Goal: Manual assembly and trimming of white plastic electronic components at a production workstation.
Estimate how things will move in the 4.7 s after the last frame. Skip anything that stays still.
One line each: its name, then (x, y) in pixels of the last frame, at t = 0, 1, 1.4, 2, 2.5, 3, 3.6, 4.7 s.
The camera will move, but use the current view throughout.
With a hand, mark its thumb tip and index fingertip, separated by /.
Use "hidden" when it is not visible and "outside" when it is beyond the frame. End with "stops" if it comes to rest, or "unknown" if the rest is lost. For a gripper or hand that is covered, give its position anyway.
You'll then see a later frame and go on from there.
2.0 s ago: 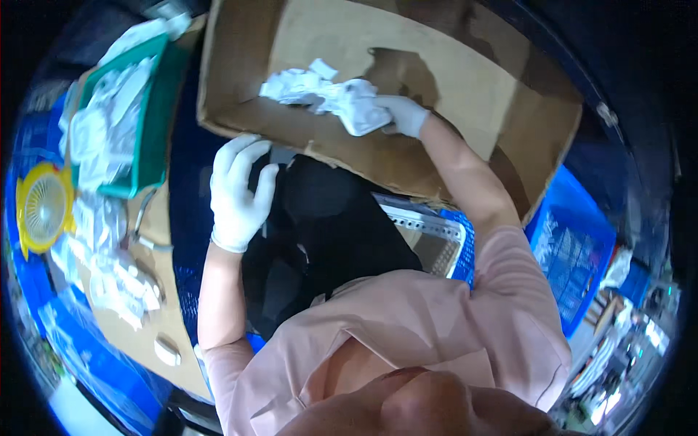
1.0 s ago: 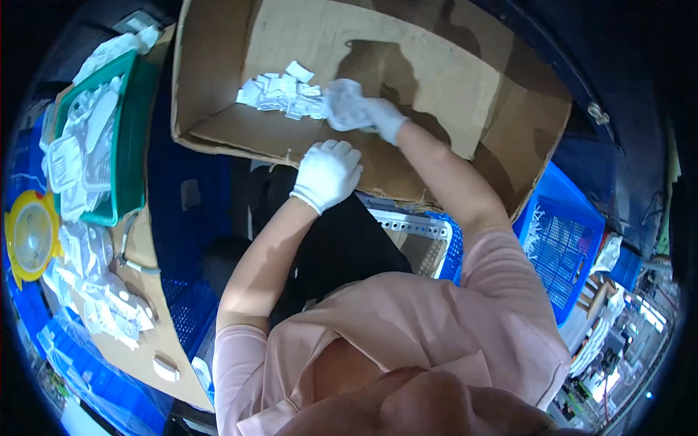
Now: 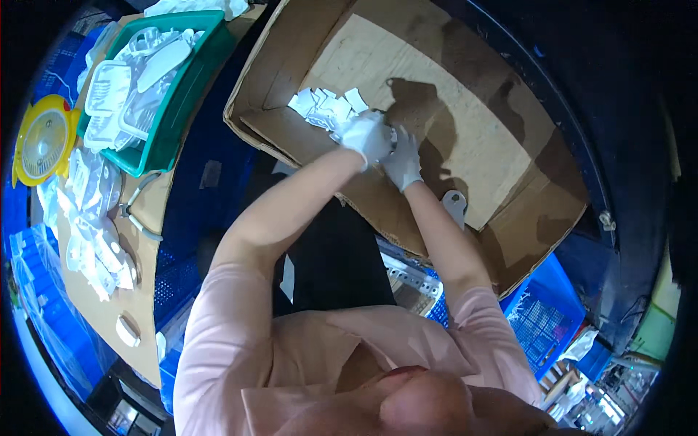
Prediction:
bunch of small white rectangular plastic covers: (329, 110) (329, 114) (321, 112) (328, 96) (306, 103) (289, 153) (267, 155) (295, 211)
left hand: (381, 139)/(378, 125) (305, 104)/(322, 91) (312, 101)/(314, 96) (320, 86)/(332, 76) (321, 124)/(306, 87) (304, 171)/(287, 129) (263, 161)/(263, 133) (317, 226)/(303, 183)
right hand: (377, 147)/(390, 129) (430, 177)/(438, 148) (342, 114)/(342, 99) (366, 102)/(360, 91) (328, 127)/(319, 100) (309, 193)/(311, 132) (308, 99)/(309, 92) (306, 198)/(309, 198)

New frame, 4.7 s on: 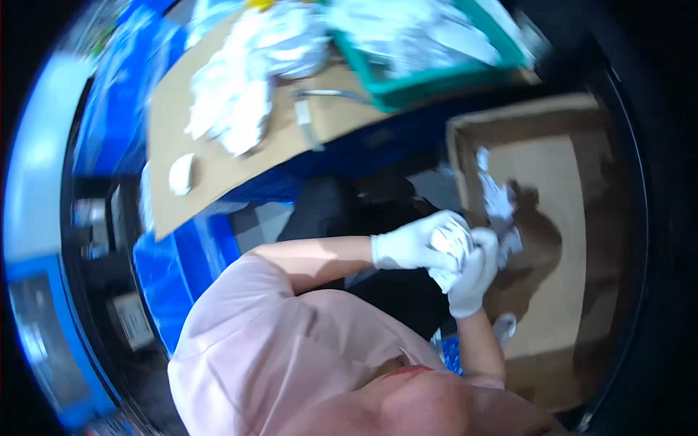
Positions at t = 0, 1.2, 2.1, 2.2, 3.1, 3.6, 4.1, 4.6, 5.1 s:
bunch of small white rectangular plastic covers: (498, 205) (498, 205) (496, 200) (494, 196) (516, 183) (496, 148) (502, 167) (503, 254) (439, 251)
left hand: (454, 269)/(467, 231) (131, 153)/(133, 148) (476, 188)/(486, 179) (480, 185)/(488, 178) (524, 186)/(529, 186) (500, 157)/(505, 142) (507, 171)/(515, 157) (482, 278)/(506, 259) (432, 267)/(447, 256)
right hand: (473, 248)/(465, 246) (481, 245)/(480, 241) (517, 207)/(524, 205) (510, 206)/(514, 205) (514, 184)/(518, 177) (516, 184)/(520, 181) (504, 188)/(511, 187) (501, 251)/(511, 237) (482, 231)/(455, 234)

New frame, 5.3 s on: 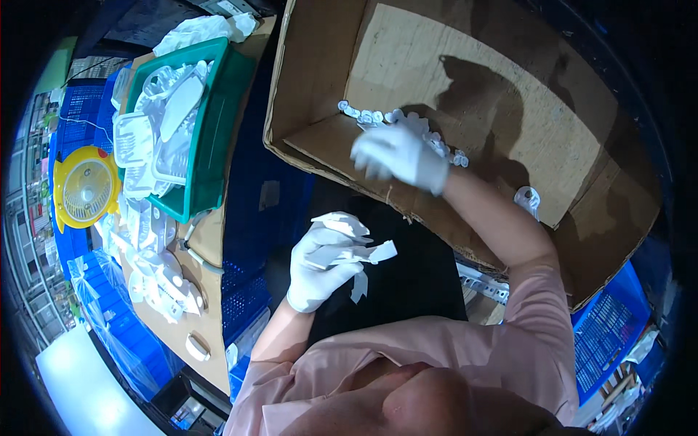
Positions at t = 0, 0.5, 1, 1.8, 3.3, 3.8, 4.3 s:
bunch of small white rectangular plastic covers: (349, 242) (357, 241) (361, 248) (372, 245) (378, 220) (346, 260) (332, 276)
left hand: (367, 271)/(354, 247) (372, 275)/(366, 259) (371, 272)/(364, 253) (379, 270)/(377, 253) (383, 243)/(381, 184) (347, 282)/(353, 225) (330, 295)/(337, 240)
right hand: (363, 144)/(360, 149) (373, 106)/(375, 104) (420, 144)/(407, 135) (424, 133)/(423, 127) (415, 126)/(411, 118) (409, 127)/(421, 125) (427, 127)/(434, 121)

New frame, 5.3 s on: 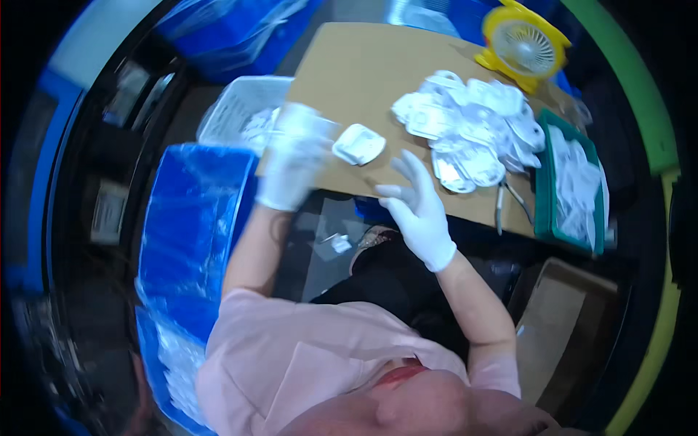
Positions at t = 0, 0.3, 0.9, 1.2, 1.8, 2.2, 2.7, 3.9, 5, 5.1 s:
bunch of small white plastic discs: (530, 296) (530, 296) (530, 296) (530, 296) (530, 296) (530, 296) (530, 296) (516, 282) outside outside
single small white plastic cover: (340, 244) (340, 244) hidden hidden hidden (317, 259) (264, 108) hidden hidden hidden
left hand: (303, 147)/(313, 129) (233, 92)/(237, 90) (285, 226)/(279, 216) (344, 239)/(345, 227) (348, 252)/(352, 250) (309, 263)/(310, 265) (196, 115)/(189, 121) (511, 280)/(521, 265) outside outside
right hand: (391, 201)/(405, 154) (448, 229)/(451, 212) (483, 281)/(482, 276) (477, 308)/(476, 303) (452, 307)/(453, 302) (449, 311)/(449, 306) (480, 309)/(481, 303) (509, 295)/(519, 286) outside outside

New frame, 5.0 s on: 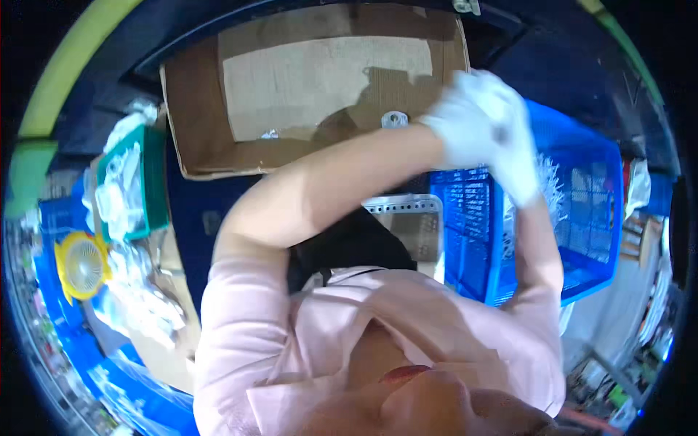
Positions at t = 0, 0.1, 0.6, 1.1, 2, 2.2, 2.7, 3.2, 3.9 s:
bunch of small white plastic discs: (491, 112) (551, 155) (524, 184) hidden hidden hidden hidden hidden hidden
left hand: (487, 141)/(486, 122) (540, 167)/(541, 127) (512, 201)/(518, 193) (262, 249)/(270, 245) (244, 405)/(242, 381) (257, 411)/(256, 385) (247, 399)/(247, 373) (261, 405)/(264, 379) (260, 399)/(266, 375)
right hand: (478, 128)/(489, 92) (533, 164)/(551, 133) (536, 190)/(541, 179) (381, 168)/(374, 160) (306, 153)/(302, 145) (296, 132)/(294, 123) (313, 123)/(316, 112) (327, 131)/(331, 120) (308, 130)/(316, 127)

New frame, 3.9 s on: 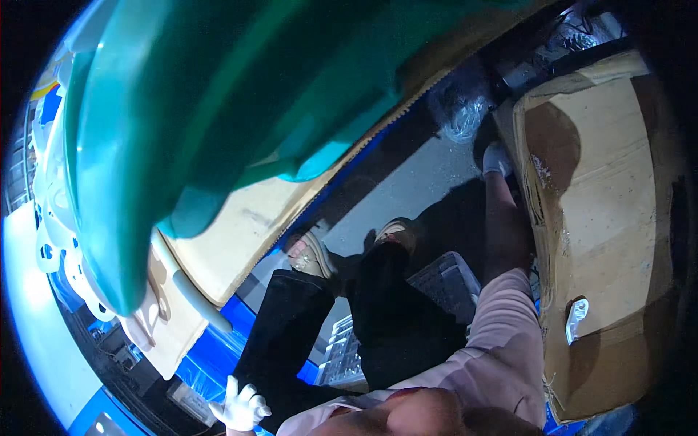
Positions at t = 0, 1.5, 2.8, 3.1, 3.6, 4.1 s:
right hand: (496, 143)/(501, 147) (490, 132)/(498, 136) (487, 132)/(488, 128) (489, 130)/(486, 128) (479, 146)/(480, 142) (460, 252)/(468, 251)

